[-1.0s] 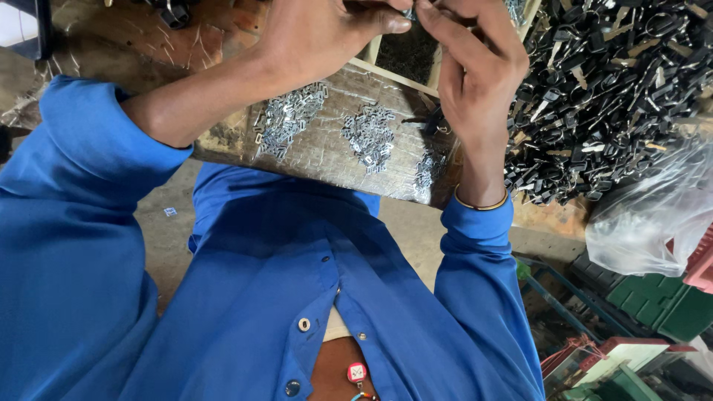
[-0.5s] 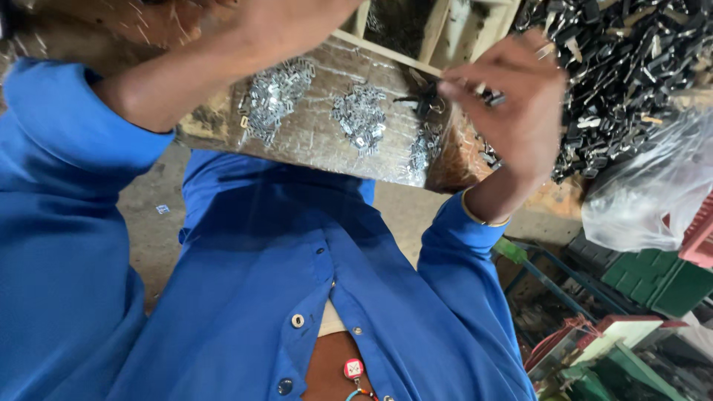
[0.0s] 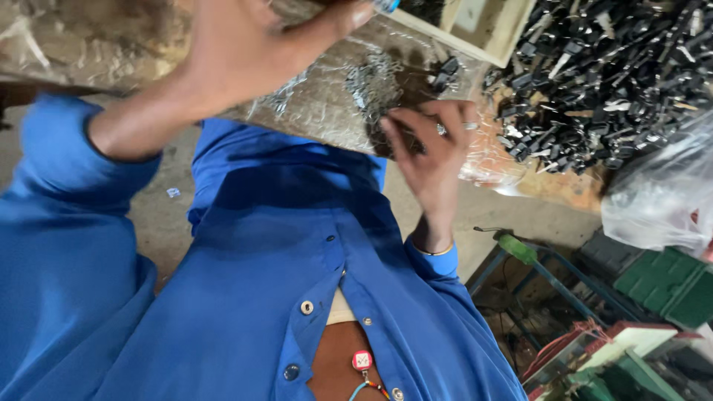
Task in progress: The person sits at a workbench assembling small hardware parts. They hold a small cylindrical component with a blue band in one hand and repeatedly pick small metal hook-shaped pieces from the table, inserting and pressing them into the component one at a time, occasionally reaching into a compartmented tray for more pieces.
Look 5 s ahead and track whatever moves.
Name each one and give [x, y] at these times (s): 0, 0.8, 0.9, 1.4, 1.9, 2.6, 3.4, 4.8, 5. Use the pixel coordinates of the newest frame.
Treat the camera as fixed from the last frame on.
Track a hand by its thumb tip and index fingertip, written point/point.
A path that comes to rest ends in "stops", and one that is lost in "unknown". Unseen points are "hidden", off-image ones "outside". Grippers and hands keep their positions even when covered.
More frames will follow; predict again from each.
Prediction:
small metal cylinder with blue band: [385, 4] [306, 127] [310, 131] [317, 128] [299, 125] [321, 130] [310, 132] [338, 136] [338, 135]
left hand: [327, 25]/[327, 12] [296, 139]/[290, 122] [303, 144]/[297, 126] [305, 145]/[305, 131] [292, 141]/[287, 127] [312, 145]/[309, 132] [301, 146]/[297, 131] [329, 150]/[325, 134] [330, 148]/[326, 132]
right hand: [385, 121]/[397, 107] [334, 148]/[333, 142] [340, 143]/[338, 135] [327, 139]/[338, 109] [322, 149]/[322, 139] [331, 142]/[345, 127] [331, 145]/[339, 143] [351, 153]/[363, 136] [354, 154]/[361, 145]

